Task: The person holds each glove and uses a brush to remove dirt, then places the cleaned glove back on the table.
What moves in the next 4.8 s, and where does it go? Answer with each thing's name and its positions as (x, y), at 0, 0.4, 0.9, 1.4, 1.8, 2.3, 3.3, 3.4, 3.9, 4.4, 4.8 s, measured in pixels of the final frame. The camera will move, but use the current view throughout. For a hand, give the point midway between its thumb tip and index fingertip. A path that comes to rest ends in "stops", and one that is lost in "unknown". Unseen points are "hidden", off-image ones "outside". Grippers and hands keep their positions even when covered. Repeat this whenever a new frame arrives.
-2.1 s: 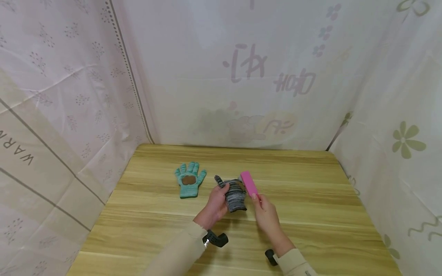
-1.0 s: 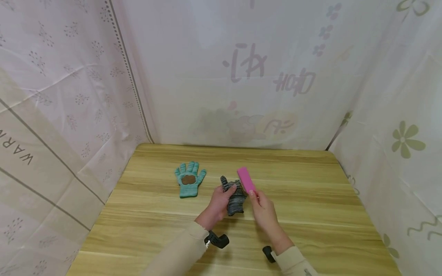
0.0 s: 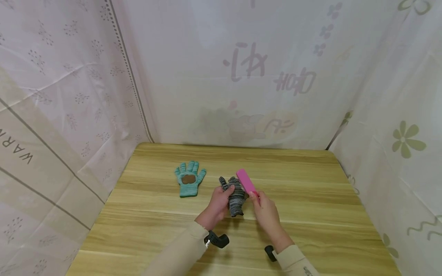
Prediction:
left hand: (243, 186) (242, 185) (242, 185) (242, 185) (240, 183) (241, 184) (237, 182) stops

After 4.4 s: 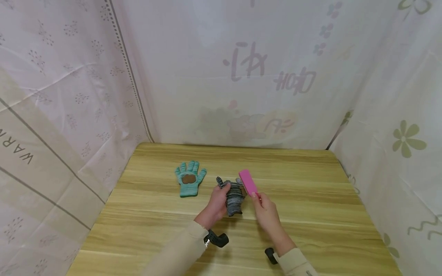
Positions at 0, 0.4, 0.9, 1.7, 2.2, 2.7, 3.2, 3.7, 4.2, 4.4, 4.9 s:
pink brush: (249, 185) (248, 186) (253, 187) (245, 186) (251, 186) (254, 186) stops
right hand: (260, 196) (259, 197) (263, 200) (257, 197) (262, 198) (265, 197) (269, 199) (269, 197) (268, 197) (267, 197) (265, 201)

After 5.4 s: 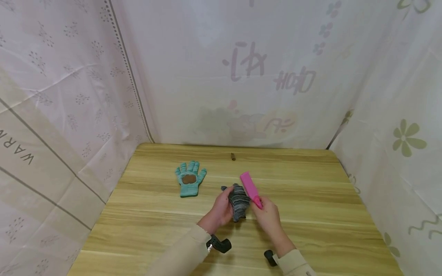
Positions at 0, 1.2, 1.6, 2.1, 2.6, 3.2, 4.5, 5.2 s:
gray striped knit glove: (239, 202) (243, 208) (243, 208) (243, 209) (245, 211) (247, 208) (242, 205) (240, 201)
pink brush: (251, 189) (240, 192) (240, 192) (240, 193) (242, 191) (248, 186) (248, 183) (255, 185)
left hand: (245, 187) (250, 193) (250, 194) (250, 196) (252, 199) (252, 200) (250, 200) (245, 193)
right hand: (261, 204) (247, 206) (247, 207) (250, 208) (252, 205) (255, 199) (254, 199) (261, 200)

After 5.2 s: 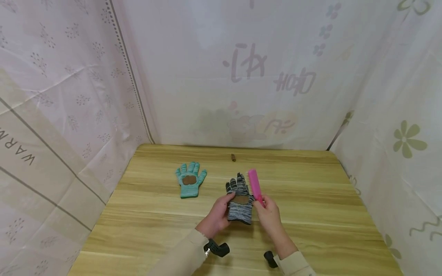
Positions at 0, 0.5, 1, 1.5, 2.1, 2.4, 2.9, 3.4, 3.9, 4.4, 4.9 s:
gray striped knit glove: (240, 202) (241, 203) (240, 202) (238, 201) (240, 201) (241, 204) (242, 203) (240, 201) (237, 197) stops
pink brush: (256, 186) (258, 189) (258, 190) (252, 188) (249, 187) (244, 188) (241, 188) (240, 188) (239, 185) (234, 175) (235, 181)
left hand: (245, 193) (241, 190) (240, 190) (239, 189) (241, 190) (245, 193) (248, 191) (242, 188) (238, 184) (240, 179) (241, 181)
right hand: (261, 201) (264, 203) (265, 202) (259, 202) (255, 201) (251, 201) (251, 198) (251, 196) (251, 194) (246, 183) (246, 189)

